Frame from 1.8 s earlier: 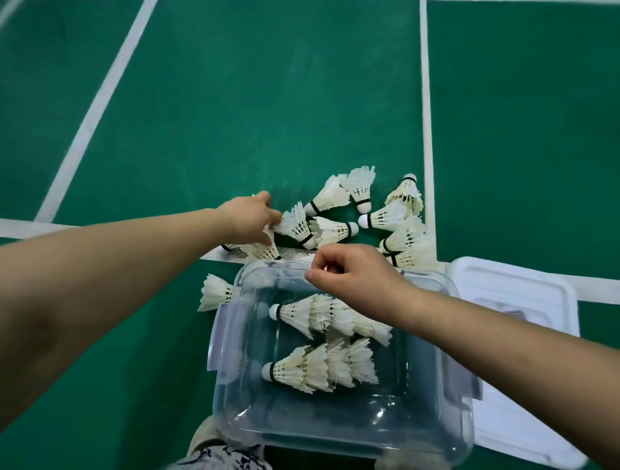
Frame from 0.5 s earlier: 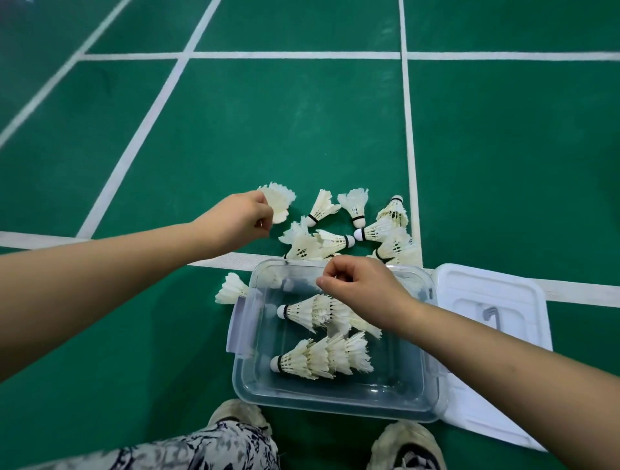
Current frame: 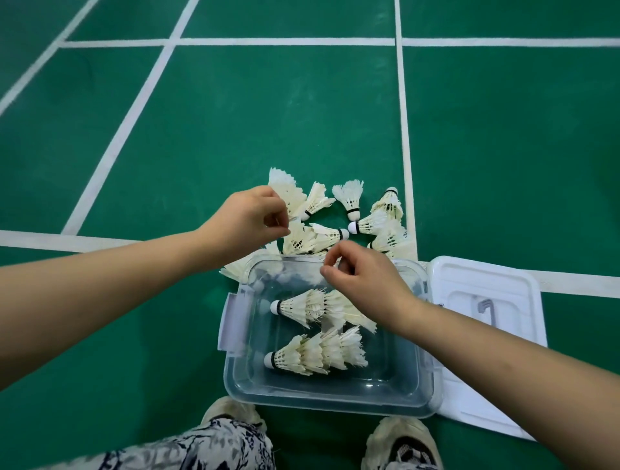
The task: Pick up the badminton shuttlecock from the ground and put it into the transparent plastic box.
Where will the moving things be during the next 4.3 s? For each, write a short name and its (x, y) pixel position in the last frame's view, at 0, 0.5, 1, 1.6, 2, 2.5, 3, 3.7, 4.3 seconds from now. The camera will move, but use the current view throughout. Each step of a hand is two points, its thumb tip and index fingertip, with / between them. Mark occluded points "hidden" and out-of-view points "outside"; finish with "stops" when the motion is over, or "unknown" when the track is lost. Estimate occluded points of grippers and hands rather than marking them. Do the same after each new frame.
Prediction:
cream feather shuttlecock: (291, 201) (346, 277) (372, 317) (361, 337) (351, 360) (358, 346) (351, 350) (352, 353) (359, 363)
left hand: (285, 229)/(280, 227) (343, 301)/(334, 299) (329, 362)/(344, 328) (339, 354)/(355, 318) (349, 377)/(355, 338) (348, 378)/(356, 322) (339, 362)/(340, 341) (337, 359)/(347, 340) (347, 369)/(354, 342)
right hand: (320, 266)/(325, 269) (339, 289)/(342, 282) (385, 333)/(386, 341) (366, 321)/(370, 327) (365, 345)/(362, 341) (375, 333)/(370, 337) (360, 322)/(369, 336) (360, 335)/(366, 345) (387, 370)/(392, 384)

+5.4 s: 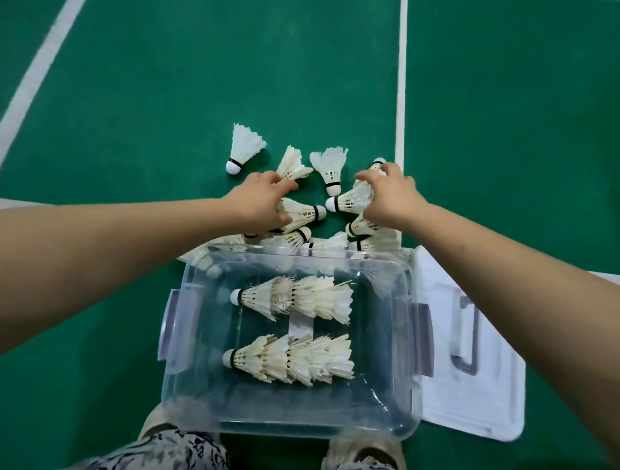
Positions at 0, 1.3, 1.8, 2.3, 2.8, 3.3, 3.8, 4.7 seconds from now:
ivory feather shuttlecock: (303, 213) (311, 192) (326, 228) (337, 324) (351, 349) (360, 348) (371, 347) (359, 340)
cream feather shuttlecock: hidden (268, 214) (257, 260) (280, 349) (317, 379) (309, 371) (318, 358) (333, 346)
off-white feather shuttlecock: (364, 225) (361, 220) (388, 220) (376, 228) (382, 263) (386, 268) (391, 275) (392, 269)
left hand: (293, 215)/(297, 180) (296, 184)/(302, 176) (296, 216)/(308, 200) (313, 306)/(323, 292) (325, 332)/(332, 326) (357, 329)/(343, 308) (318, 312)/(329, 296) (348, 326)/(350, 301)
right hand: (380, 206)/(357, 172) (380, 210)/(375, 208) (402, 204)/(405, 202) (400, 217)/(410, 226) (397, 247)/(410, 261) (399, 257)/(409, 268) (400, 260)/(416, 274) (404, 259)/(414, 269)

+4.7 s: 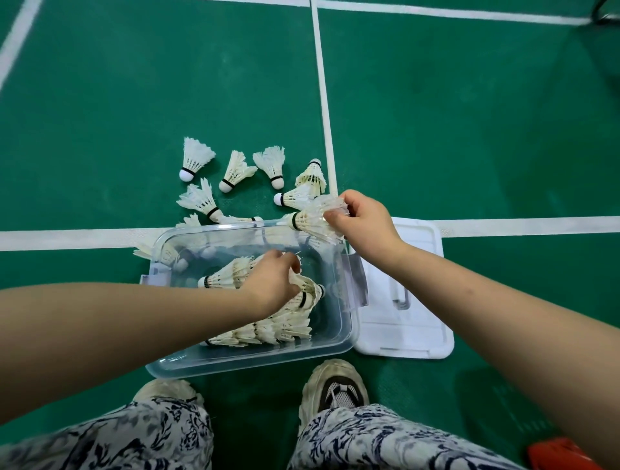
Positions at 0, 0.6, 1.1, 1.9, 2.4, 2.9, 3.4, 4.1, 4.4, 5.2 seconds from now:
ivory feather shuttlecock: (309, 292) (311, 293) (311, 283) (308, 286) (308, 288) (303, 275) (311, 291) (305, 294) (308, 298) (297, 303)
cream feather shuttlecock: (288, 299) (286, 293) (284, 287) (276, 284) (289, 287) (280, 277) (290, 293) (283, 297) (284, 301) (272, 305)
off-white feather shuttlecock: (316, 219) (320, 222) (321, 228) (318, 228) (319, 230) (318, 230) (299, 253) (275, 242) (273, 242) (279, 247)
left hand: (300, 284)/(299, 265) (299, 292)/(324, 273) (270, 301)/(297, 276) (274, 293)/(292, 265) (279, 282)/(300, 263) (273, 277)/(294, 250) (284, 289)/(296, 268) (274, 288)/(298, 263) (264, 304)/(295, 276) (256, 308)/(278, 287)
right hand: (327, 213)/(335, 219) (330, 217)/(342, 223) (330, 220)/(345, 227) (324, 222)/(337, 228) (326, 224)/(337, 229) (325, 225)/(332, 230) (313, 241)/(307, 239) (284, 245)/(285, 253) (281, 247)/(281, 256) (293, 254)/(292, 266)

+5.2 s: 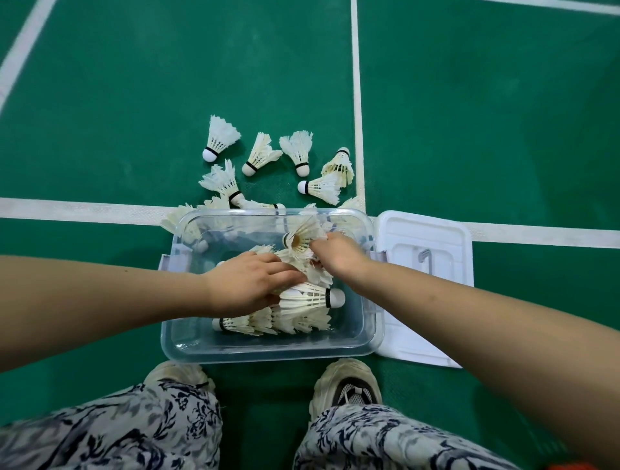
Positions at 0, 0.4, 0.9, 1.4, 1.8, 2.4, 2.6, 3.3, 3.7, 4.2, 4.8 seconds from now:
ivory feather shuttlecock: (319, 298) (324, 293) (329, 285) (325, 276) (324, 277) (320, 287) (322, 287) (319, 286) (323, 283) stops
cream feather shuttlecock: (292, 298) (301, 296) (306, 289) (292, 279) (294, 279) (300, 288) stops
off-white feather shuttlecock: (303, 237) (297, 244) (302, 224) (305, 225) (304, 229) (301, 245) (299, 245) (300, 245) (302, 240) (280, 237) (263, 271)
left hand: (276, 300)/(299, 279) (294, 289)/(315, 266) (300, 288)/(317, 255) (295, 279)/(310, 254) (298, 282)/(308, 254) (312, 304)/(313, 254) (313, 308)/(316, 242) (320, 292)/(316, 254) (299, 281)/(290, 266) (267, 257)/(251, 252) (258, 275)/(247, 291)
right hand: (317, 246)/(315, 259) (306, 245)/(302, 261) (315, 225)/(317, 235) (322, 227)/(323, 236) (320, 231)/(321, 238) (312, 246)/(314, 256) (313, 248)/(312, 260) (320, 256)/(316, 270) (317, 253)/(317, 266) (281, 243)/(286, 270) (307, 222)/(302, 257)

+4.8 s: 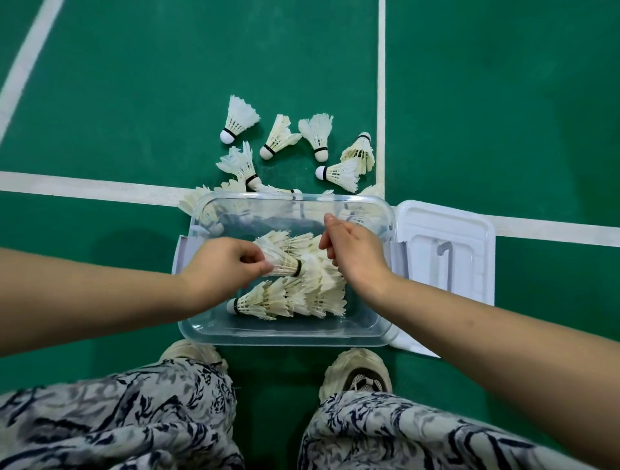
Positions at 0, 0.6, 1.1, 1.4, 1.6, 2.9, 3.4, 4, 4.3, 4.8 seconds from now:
off-white feather shuttlecock: (280, 258) (293, 268) (295, 269) (295, 269) (295, 269) (295, 269) (295, 269) (295, 269) (295, 269) hidden
white feather shuttlecock: (339, 174) (339, 174) (339, 174) (337, 172) (337, 169) (275, 227) (261, 263) (287, 266) (287, 271) (276, 276)
yellowish worn feather shuttlecock: (359, 152) (359, 152) (359, 152) (359, 152) (357, 146) (350, 181) (346, 187) (341, 200) (340, 203) (299, 219)
left hand: (275, 262)/(264, 277) (288, 258)/(268, 276) (296, 150)/(290, 156) (290, 167)/(284, 163) (290, 174)/(285, 167) (300, 237)/(292, 224) (264, 261)/(258, 250) (288, 271)/(292, 242) (289, 263)/(300, 243) (297, 213)/(308, 230)
right hand: (328, 210)/(321, 245) (344, 180)/(340, 199) (345, 176)/(361, 141) (331, 183)/(342, 143) (334, 177)/(341, 154) (330, 190)/(336, 188) (326, 207)/(331, 202) (324, 222)/(329, 214) (323, 227)/(328, 218) (275, 245)/(301, 203)

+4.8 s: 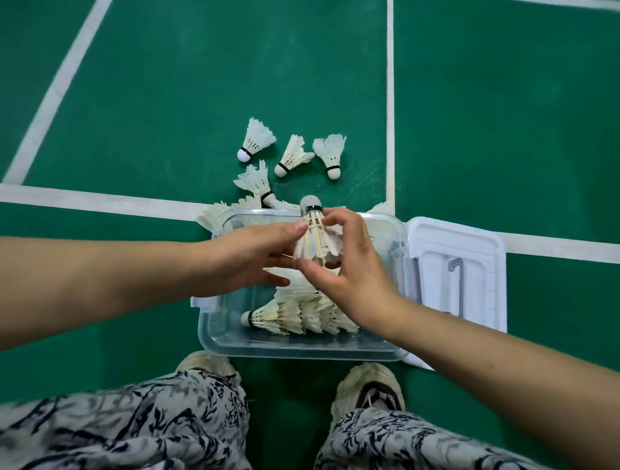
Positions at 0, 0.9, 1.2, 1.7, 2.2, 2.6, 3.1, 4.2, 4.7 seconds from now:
white feather shuttlecock: (294, 287) (289, 285) (284, 283) (285, 276) (285, 276) (291, 275) (294, 276) (297, 282) (296, 280)
yellowish worn feather shuttlecock: (315, 233) (261, 269) (261, 267) (261, 272) (260, 273) (270, 279) (274, 276) (275, 282) (271, 282)
left hand: (314, 227)/(324, 243) (264, 279)/(264, 253) (262, 272)/(261, 251) (262, 272)/(267, 252) (260, 276)/(264, 254) (273, 291)/(275, 260) (273, 308)/(275, 261) (261, 282)/(272, 267) (263, 292)/(277, 256)
right hand: (294, 258)/(318, 218) (285, 296)/(287, 269) (288, 293)/(285, 265) (286, 295)/(265, 255) (283, 282)/(281, 263) (276, 289)/(278, 264) (286, 294)/(283, 251) (297, 296)/(297, 257) (299, 295)/(298, 257)

